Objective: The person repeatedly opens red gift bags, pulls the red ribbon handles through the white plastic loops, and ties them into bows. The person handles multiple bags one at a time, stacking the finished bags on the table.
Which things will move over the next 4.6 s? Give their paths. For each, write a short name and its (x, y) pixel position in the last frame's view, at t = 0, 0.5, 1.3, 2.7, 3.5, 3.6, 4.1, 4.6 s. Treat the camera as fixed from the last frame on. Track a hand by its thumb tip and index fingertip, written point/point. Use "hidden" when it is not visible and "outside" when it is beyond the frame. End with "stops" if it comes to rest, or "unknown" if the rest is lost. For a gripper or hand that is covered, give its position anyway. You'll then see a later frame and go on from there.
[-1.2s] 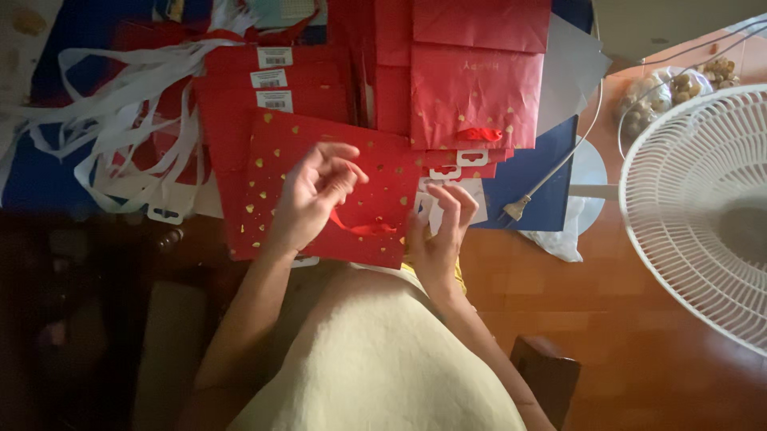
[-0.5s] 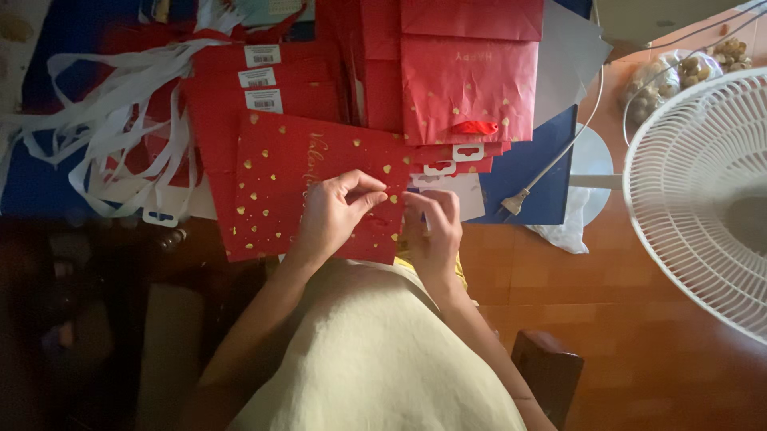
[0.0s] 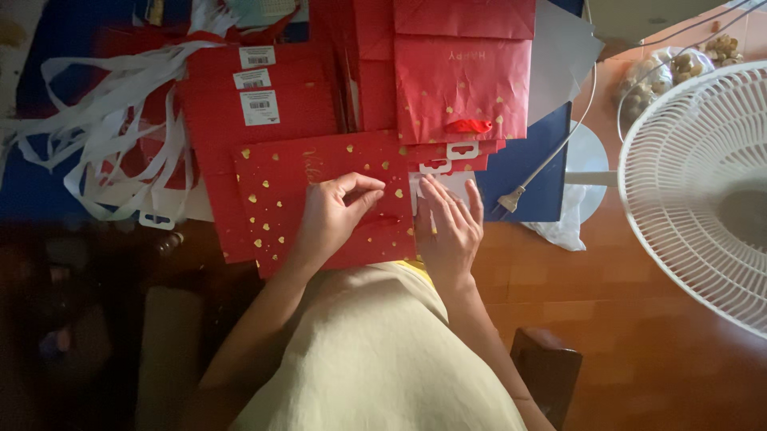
red gift bag with gold hearts: (324, 204) (321, 213) (316, 218) (317, 212) (332, 191) (341, 175) outside (440, 60)
white power cord with plug: (563, 144) (563, 144) (563, 144) (563, 144) (563, 144) (563, 144) (563, 144) (589, 88)
left hand: (380, 192)/(381, 184) (375, 204)/(376, 199) (361, 188)/(364, 180) (399, 206)/(377, 177) (361, 204)/(359, 168) (357, 190)/(355, 154) (444, 160)/(440, 147) (401, 180)/(407, 171)
right hand: (425, 199)/(425, 183) (420, 215)/(423, 198) (410, 195)/(413, 194) (402, 204)/(395, 180) (396, 215)/(375, 200) (417, 215)/(396, 181) (456, 154)/(488, 110) (479, 182)/(473, 151)

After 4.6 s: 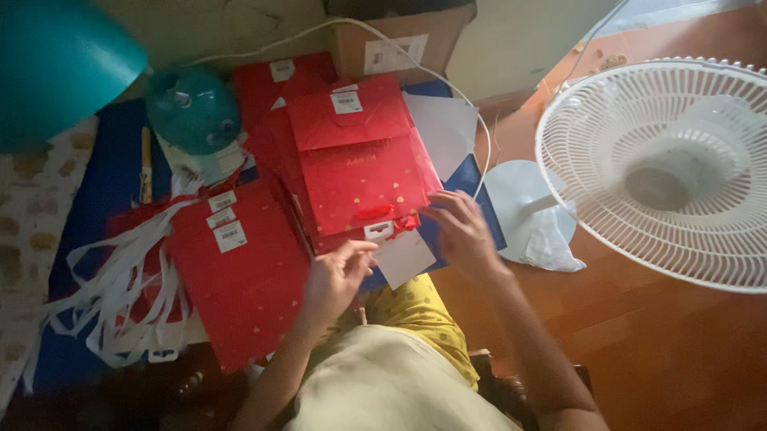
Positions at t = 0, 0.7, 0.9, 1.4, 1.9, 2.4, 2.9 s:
white power cord with plug: (485, 138) (486, 123) (513, 136) outside outside (447, 129) (418, 59)
left hand: (370, 256)/(374, 246) (382, 199)/(385, 188) (385, 205)/(385, 191) (377, 226)/(375, 213) (327, 261)/(321, 246) (320, 288)/(316, 275) (333, 322)/(310, 277)
right hand: (440, 236)/(422, 213) (593, 106)/(593, 90) outside (465, 51)/(464, 43) (426, 94)/(428, 87) (469, 93)/(468, 78) (440, 121)/(441, 96)

